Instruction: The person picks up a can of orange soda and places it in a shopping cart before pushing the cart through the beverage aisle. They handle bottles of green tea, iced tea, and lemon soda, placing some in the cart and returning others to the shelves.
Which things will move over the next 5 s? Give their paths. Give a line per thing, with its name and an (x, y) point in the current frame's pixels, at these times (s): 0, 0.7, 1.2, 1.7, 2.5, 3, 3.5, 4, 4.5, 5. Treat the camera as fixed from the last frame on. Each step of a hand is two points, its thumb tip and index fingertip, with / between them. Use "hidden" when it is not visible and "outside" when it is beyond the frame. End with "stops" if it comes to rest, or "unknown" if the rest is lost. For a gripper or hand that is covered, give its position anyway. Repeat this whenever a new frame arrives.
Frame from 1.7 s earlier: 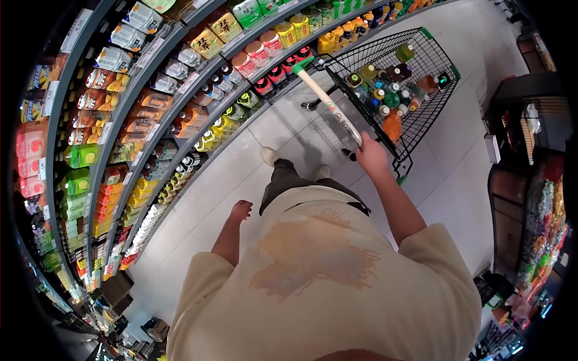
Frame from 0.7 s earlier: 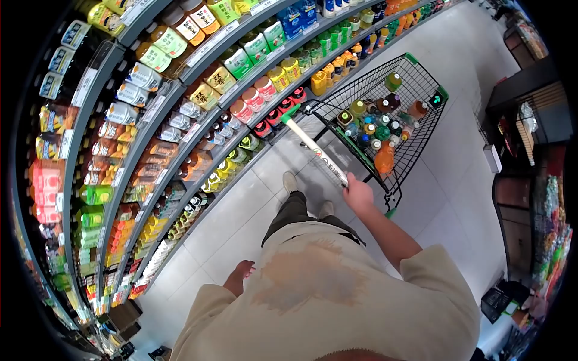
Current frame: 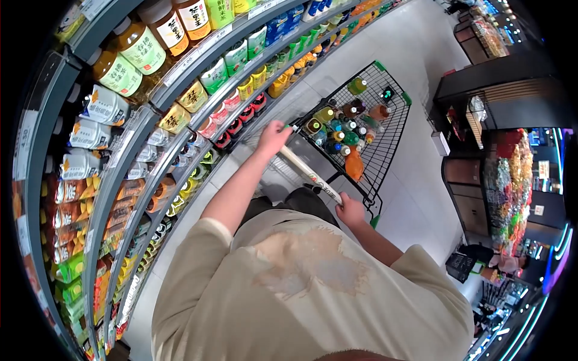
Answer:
wire shopping cart with green trim: (348, 134) (361, 119) (369, 102) (364, 101) (360, 166) (346, 176) (348, 154) (346, 156) (346, 156) (345, 152)
blue-label 7Up lemon soda bottle: (321, 138) (321, 138) (322, 135) (322, 134) (331, 171) (235, 233) (214, 246) (209, 243) (200, 245) (194, 274)
left hand: (287, 130)/(280, 126) (303, 129)/(291, 124) (307, 128)/(296, 122) (307, 128)/(296, 122) (303, 203)/(292, 168) (237, 281)/(247, 255) (194, 270)/(223, 261) (194, 270)/(218, 255) (192, 272)/(208, 257) (182, 304)/(204, 290)
right hand: (339, 206)/(341, 200) (345, 159)/(345, 153) (315, 138)/(317, 135) (317, 137)/(319, 137) (361, 174)/(358, 173) (293, 175)/(299, 148) (316, 180)/(323, 178) stops

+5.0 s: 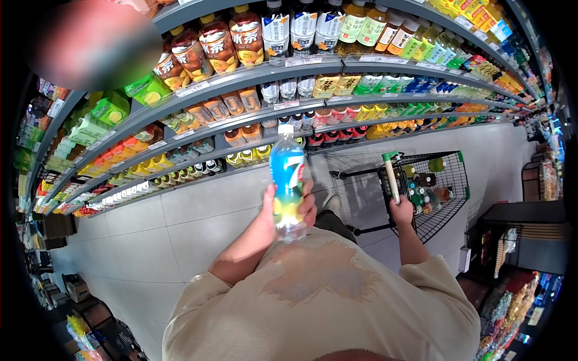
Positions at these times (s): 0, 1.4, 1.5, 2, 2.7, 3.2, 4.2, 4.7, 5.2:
wire shopping cart with green trim: (424, 190) (425, 192) (423, 193) (423, 197) (449, 207) (431, 191) (416, 190) stops
blue-label 7Up lemon soda bottle: (288, 183) (312, 184) (315, 187) (365, 211) (435, 256) (466, 226) (510, 191) (513, 165) (515, 145)
left hand: (271, 188)/(303, 194) (313, 183)/(316, 179) (319, 187)/(320, 183) (375, 217)/(373, 210) (441, 269)/(437, 254) (432, 242)/(431, 230) (454, 210)/(449, 209) (462, 202)/(457, 202) (470, 167)/(467, 168)
right hand: (393, 199)/(398, 201) (420, 237)/(426, 237) (420, 248)/(423, 254) (408, 250)/(410, 251) (447, 259)/(439, 253) (473, 221)/(466, 223) (514, 188)/(510, 189) (517, 164)/(513, 164) (518, 144)/(515, 144)

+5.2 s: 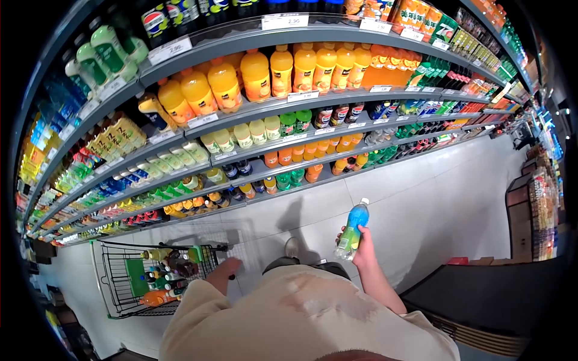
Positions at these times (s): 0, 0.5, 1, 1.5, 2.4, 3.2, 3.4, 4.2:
blue-label 7Up lemon soda bottle: (353, 228) (386, 188) (409, 157) (419, 153) (412, 109) (401, 108) (391, 111) (391, 111)
left hand: (241, 265)/(240, 265) (360, 201)/(360, 201) (422, 183)/(412, 172) (427, 173)/(420, 153) (323, 263)/(313, 265) (325, 235)/(318, 234) (327, 242)/(319, 242) (298, 293)/(294, 292)
right hand: (359, 227)/(345, 229) (395, 188)/(385, 183) (422, 165)/(418, 152) (424, 156)/(421, 148) (409, 111)/(418, 104) (402, 111)/(405, 104) (399, 132)/(402, 127) (351, 204)/(349, 201)

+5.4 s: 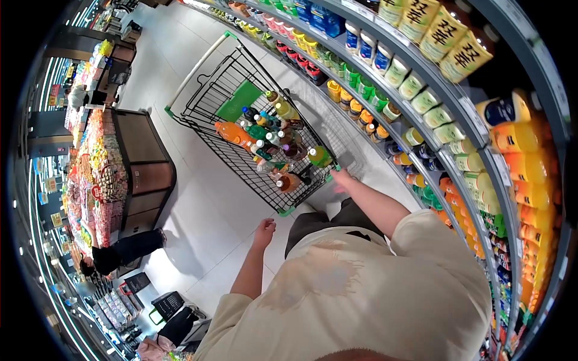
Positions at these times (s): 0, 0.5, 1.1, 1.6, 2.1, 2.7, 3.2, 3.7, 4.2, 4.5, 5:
Pepsi bottle with black cap: (274, 125) (274, 125) (274, 125) (275, 119) (238, 128) (309, 221) (324, 224) (352, 251) (349, 253) (348, 249) (318, 219)
left hand: (275, 224)/(274, 221) (251, 178)/(250, 169) (268, 127)/(265, 121) (277, 120)/(274, 117) (233, 119)/(230, 116) (287, 223)/(302, 208) (316, 231)/(335, 230) (342, 251)/(366, 251) (339, 246)/(364, 254) (338, 234)/(359, 258) (304, 194)/(332, 227)
right hand: (331, 173)/(340, 170) (336, 168)/(343, 172) (309, 199)/(314, 201) (310, 196)/(313, 197) (271, 172)/(286, 153) (315, 249)/(284, 233) (313, 262)/(315, 247) (317, 282)/(339, 260) (315, 289)/(338, 263) (315, 289)/(339, 263) (298, 256)/(310, 250)

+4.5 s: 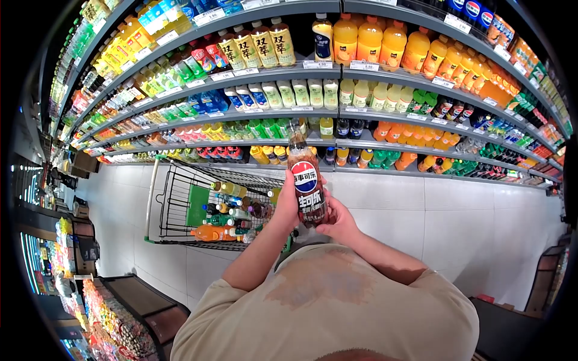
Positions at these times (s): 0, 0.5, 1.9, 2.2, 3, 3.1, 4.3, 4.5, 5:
Pepsi bottle with black cap: (305, 177) (278, 186) (229, 189) (240, 189) (387, 195) (401, 198) (397, 145) (405, 140) (419, 141)
left hand: (286, 169)/(319, 176) (255, 176)/(289, 182) (211, 178)/(231, 185) (221, 178)/(243, 186) (374, 180)/(399, 197) (392, 182)/(413, 200) (398, 139)/(399, 136) (405, 140)/(403, 132) (412, 147)/(407, 134)
right hand: (317, 229)/(316, 198) (289, 226)/(294, 215) (230, 230)/(235, 217) (240, 232)/(245, 221) (381, 250)/(389, 237) (393, 250)/(402, 240) (404, 137)/(404, 132) (408, 127)/(407, 125) (428, 124)/(425, 129)

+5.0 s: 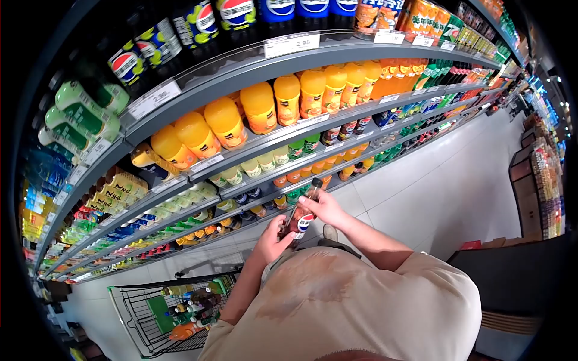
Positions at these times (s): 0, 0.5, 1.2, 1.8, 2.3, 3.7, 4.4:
Pepsi bottle with black cap: (303, 215) (401, 138) (391, 121) (376, 121) (377, 119) hidden hidden
left hand: (293, 235)/(284, 217) (290, 251)/(282, 250) (285, 276)/(285, 279) (288, 280)/(287, 281) (291, 284)/(290, 285) (257, 345)/(258, 342) (220, 355)/(221, 353)
right hand: (303, 197)/(304, 200) (404, 132)/(404, 131) (388, 120)/(393, 114) (376, 109)/(377, 102) (377, 137)/(378, 132) (242, 298)/(239, 294) (206, 292)/(206, 288)

